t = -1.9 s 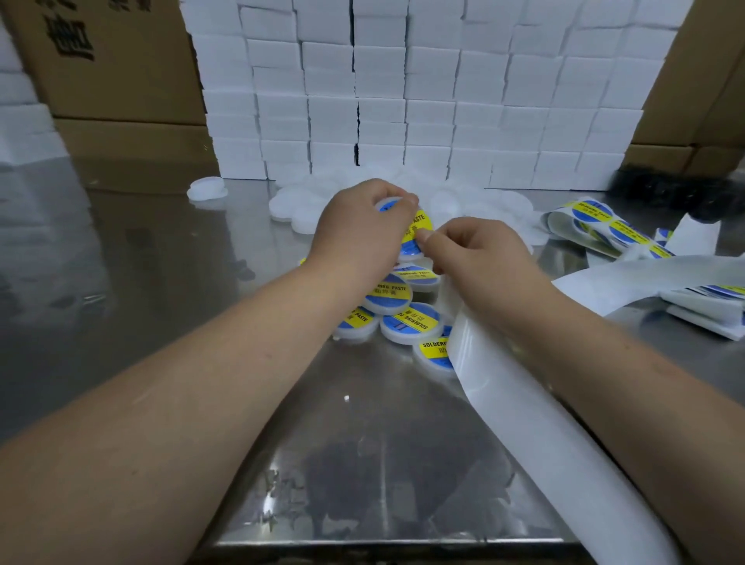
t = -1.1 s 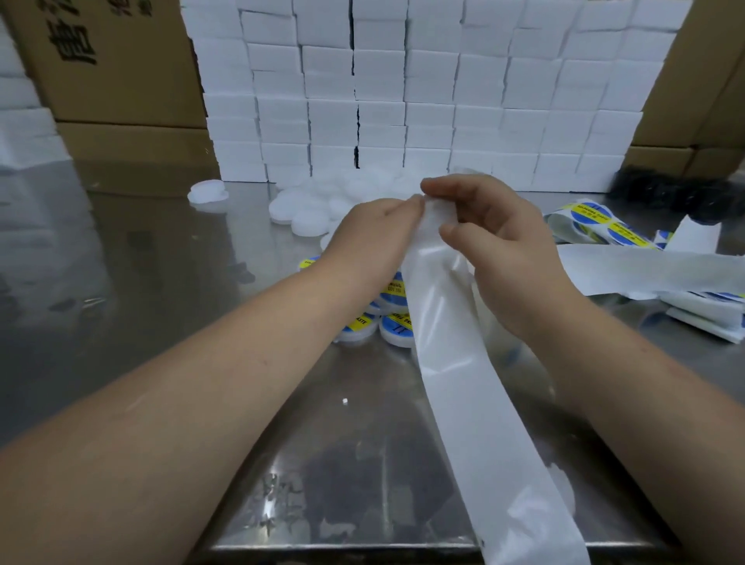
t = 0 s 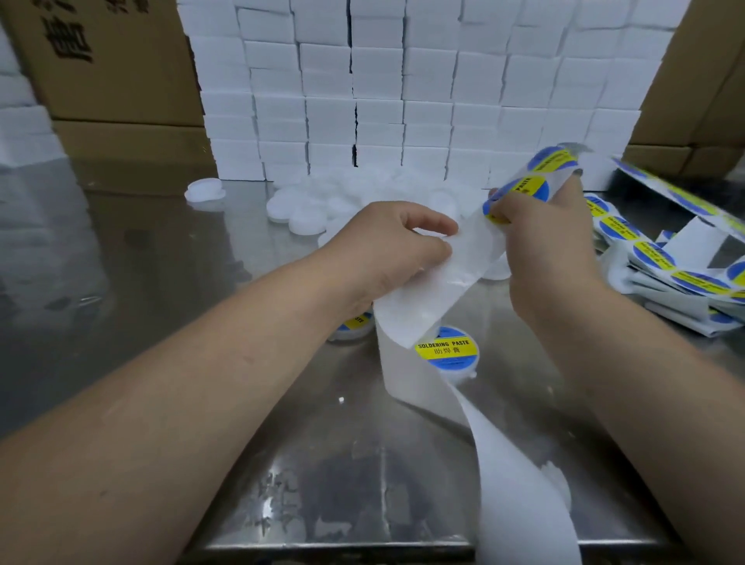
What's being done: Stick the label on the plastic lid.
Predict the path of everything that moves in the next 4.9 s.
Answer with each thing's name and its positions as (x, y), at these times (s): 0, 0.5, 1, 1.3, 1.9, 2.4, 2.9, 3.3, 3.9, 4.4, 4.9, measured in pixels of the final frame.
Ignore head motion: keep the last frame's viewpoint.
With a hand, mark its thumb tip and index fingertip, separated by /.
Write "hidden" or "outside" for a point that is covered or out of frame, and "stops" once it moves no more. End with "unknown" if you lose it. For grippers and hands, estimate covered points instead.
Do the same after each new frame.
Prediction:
strip of label backing paper: (436, 285) (441, 319) (438, 324) (426, 314) (427, 313) (447, 314) (425, 308) (443, 315) (444, 321) (454, 322) (461, 318)
round white plastic lid: hidden hidden hidden hidden (364, 181) (393, 220) (402, 222) (404, 225) hidden hidden hidden
round blue and yellow label: (516, 197) (487, 207) (473, 211) (449, 205) (454, 205) (450, 203) (435, 204) (430, 217) (386, 194) (413, 180) (431, 204)
left hand: (445, 242)/(465, 226) (338, 218)/(356, 221) (341, 216)/(365, 202) (365, 237)/(359, 215) (347, 170)/(359, 161) (402, 217)/(416, 202) (423, 215)/(434, 190) (437, 228)/(426, 204) (366, 180)/(356, 215) (382, 168)/(361, 222) (411, 192)/(367, 218)
right hand: (493, 204)/(508, 167) (466, 227)/(461, 203) (470, 236)/(457, 194) (458, 240)/(438, 190) (460, 235)/(454, 180) (468, 236)/(441, 226) (442, 227)/(439, 238) (441, 225)/(429, 230) (436, 229)/(426, 201) (460, 232)/(421, 214) (459, 190)/(455, 226)

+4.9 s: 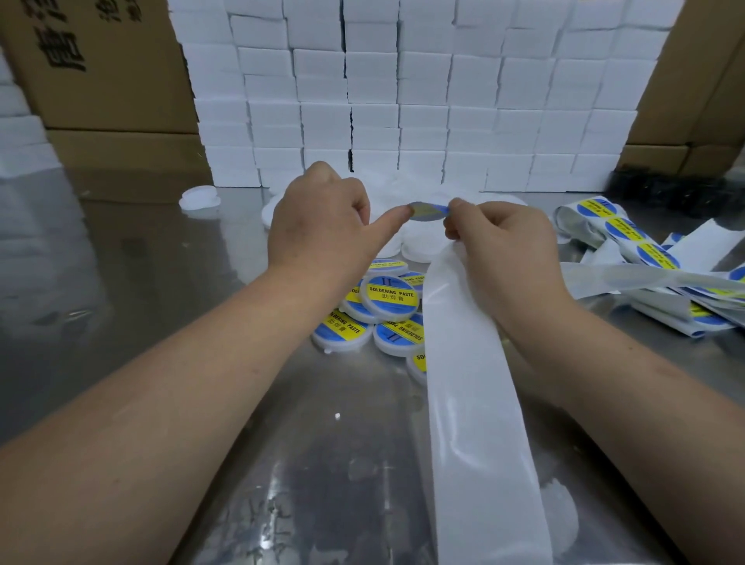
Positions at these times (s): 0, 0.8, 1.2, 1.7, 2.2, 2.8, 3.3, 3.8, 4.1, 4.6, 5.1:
strip of label backing paper: (460, 326) (454, 328) (452, 333) (452, 335) (453, 335) (453, 336) (460, 332) (449, 337) (450, 327) (410, 312) (381, 298)
round white plastic lid: hidden (375, 216) (387, 215) (397, 217) (398, 218) (399, 220) (399, 210) (402, 239) (393, 286) (463, 305) (463, 305)
round blue and yellow label: (427, 211) (413, 202) (402, 212) (402, 217) (402, 219) (402, 221) (400, 211) (405, 239) (394, 286) (464, 303) (464, 303)
left hand: (407, 199)/(362, 226) (353, 173)/(364, 158) (380, 183)/(401, 178) (405, 200)/(419, 179) (408, 203)/(418, 178) (407, 222)/(422, 178) (402, 223)/(423, 168) (401, 193)/(421, 199) (395, 247)/(394, 264) (415, 186)/(413, 221) (374, 200)/(375, 200)
right hand: (456, 196)/(452, 232) (428, 211)/(421, 226) (414, 218)/(409, 232) (414, 218)/(406, 233) (415, 220)/(409, 240) (419, 221)/(416, 245) (418, 211)/(454, 255) (420, 208)/(420, 250) (436, 218)/(430, 201) (438, 224)/(424, 182) (488, 170)/(453, 232)

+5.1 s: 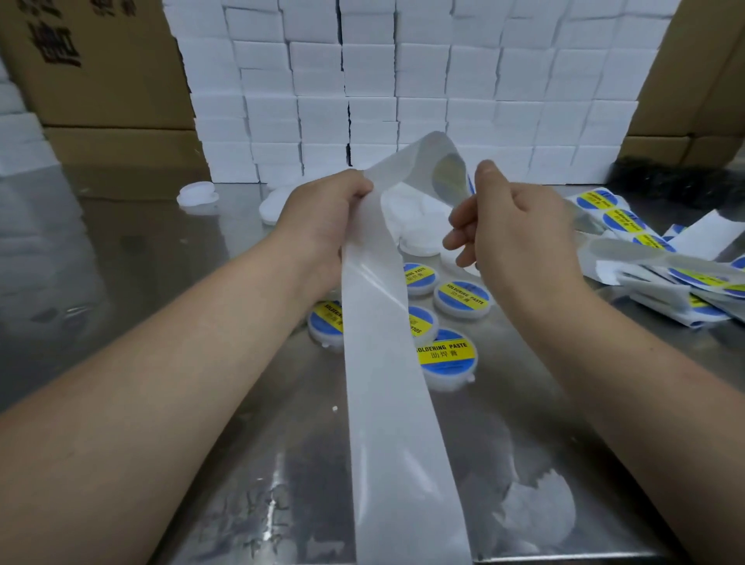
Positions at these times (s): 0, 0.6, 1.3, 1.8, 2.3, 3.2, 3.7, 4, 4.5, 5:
strip of label backing paper: (378, 291) (378, 298) (404, 276) (405, 288) (405, 303) (462, 315) (476, 321) (472, 328) (476, 322) (444, 289)
round white plastic lid: hidden hidden hidden hidden hidden hidden hidden hidden (366, 188) (395, 220)
round blue and yellow label: (452, 178) (485, 201) (484, 149) (466, 165) (445, 182) (499, 186) (475, 204) (466, 206) (451, 199) (430, 200)
left hand: (371, 193)/(372, 193) (369, 204)/(402, 195) (438, 197)/(416, 181) unknown
right hand: (484, 161)/(450, 224) (492, 178)/(465, 198) (471, 179)/(439, 171) unknown

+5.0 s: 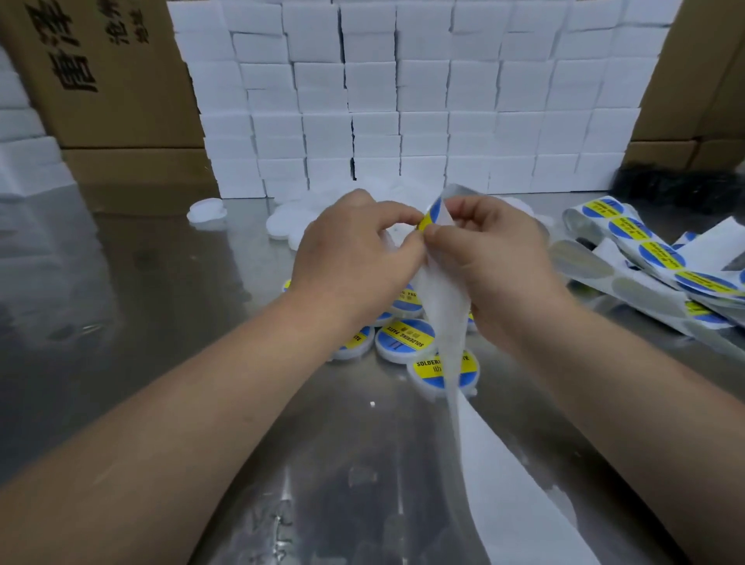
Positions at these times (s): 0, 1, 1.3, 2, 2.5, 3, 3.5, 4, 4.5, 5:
strip of label backing paper: (445, 303) (491, 371) (495, 378) (500, 386) (486, 368) (485, 376) (487, 378) (488, 378) (486, 378) (501, 385)
round white plastic lid: (396, 237) hidden hidden (351, 228) (355, 219) (378, 235) (380, 236) (380, 238) (376, 238) (355, 222)
round blue and yellow label: (430, 217) (387, 203) (405, 205) (425, 215) (402, 220) (382, 236) (383, 239) (383, 239) (379, 239) (357, 223)
left hand: (419, 223)/(432, 210) (361, 192)/(337, 248) (382, 194)/(338, 245) (384, 230)/(346, 217) (344, 186)/(361, 168) (384, 204)/(400, 191) (399, 220)/(401, 189) (400, 226)/(402, 194) (397, 228)/(400, 197) (371, 205)/(357, 171)
right hand: (417, 232)/(422, 212) (460, 236)/(422, 196) (453, 235)/(423, 236) (450, 215)/(436, 227) (424, 218)/(416, 237) (400, 235)/(393, 246) (404, 234)/(393, 253) (404, 234)/(399, 259) (403, 239)/(391, 262) (431, 221)/(436, 249)

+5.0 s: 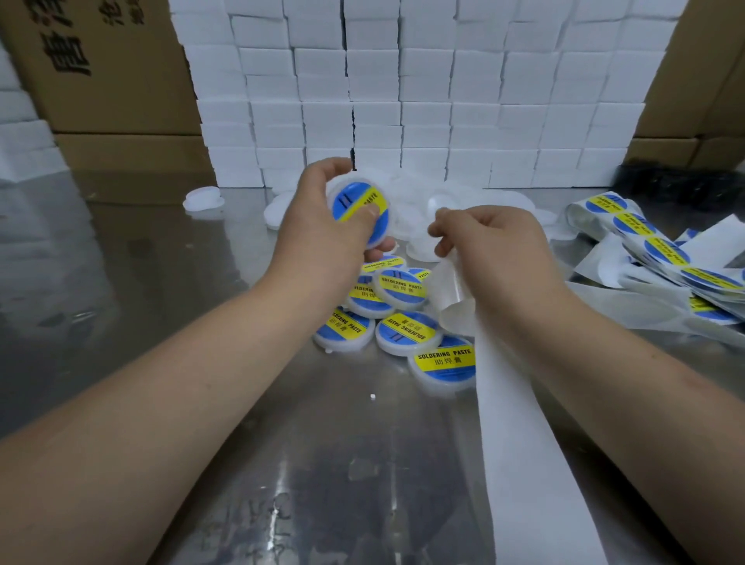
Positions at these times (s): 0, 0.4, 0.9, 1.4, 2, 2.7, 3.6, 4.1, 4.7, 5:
strip of label backing paper: (503, 379) (492, 379) (500, 372) (464, 297) (403, 281) (433, 302) (430, 297) (428, 300) (429, 306) (426, 307)
round white plastic lid: (357, 210) (383, 234) (380, 270) (402, 298) stops
round blue and yellow label: (360, 211) (386, 234) (383, 269) (403, 296) stops
round white plastic lid: hidden hidden hidden hidden hidden hidden (343, 233) (374, 191) (383, 230) (391, 238)
round blue and yellow label: hidden hidden hidden hidden (460, 173) (465, 207) (462, 202) (443, 209) (425, 213) (417, 229)
left hand: (374, 194)/(360, 157) (398, 192)/(409, 193) (376, 225)/(396, 247) (388, 217)/(394, 218) (397, 225)/(413, 184) (380, 222)/(389, 200) (341, 242)/(329, 214) (371, 169)/(384, 156) (403, 227)/(423, 203) (427, 239)/(423, 219)
right hand: (435, 211)/(439, 240) (400, 230)/(415, 255) (448, 220)/(430, 187) (452, 210)/(473, 185) (466, 166)/(456, 187) (463, 242)/(444, 232) (469, 247)/(441, 220) (455, 240)/(428, 212) (439, 229)/(421, 216) (428, 238)/(406, 235)

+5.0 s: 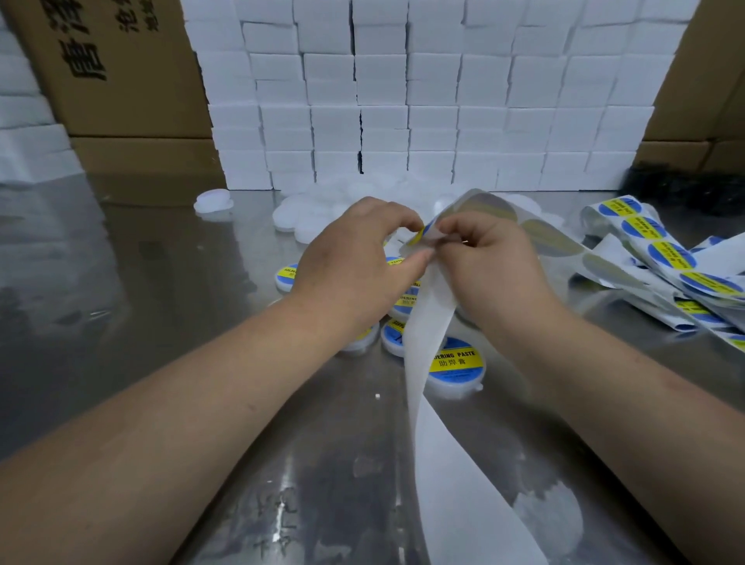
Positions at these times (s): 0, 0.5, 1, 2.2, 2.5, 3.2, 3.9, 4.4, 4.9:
strip of label backing paper: (431, 309) (434, 308) (452, 303) (452, 327) (454, 324) (451, 341) stops
round white plastic lid: (397, 241) (336, 216) (341, 212) (364, 221) (346, 221) (379, 234) (388, 233) (388, 236) (373, 225)
round blue and yellow label: (423, 232) (383, 202) (392, 202) (418, 221) (433, 217) (397, 232) (390, 235) (390, 236) (375, 226)
left hand: (432, 242)/(428, 222) (363, 190)/(363, 214) (372, 192)/(365, 212) (398, 226)/(375, 188) (331, 215)/(340, 172) (369, 206)/(390, 188) (393, 215)/(393, 179) (399, 223)/(400, 183) (366, 203)/(357, 155)
right hand: (433, 241)/(412, 239) (453, 244)/(424, 239) (480, 226)/(464, 162) (447, 230)/(440, 249) (461, 221)/(458, 241) (422, 231)/(414, 246) (412, 240)/(398, 255) (418, 241)/(407, 264) (420, 238)/(413, 262)

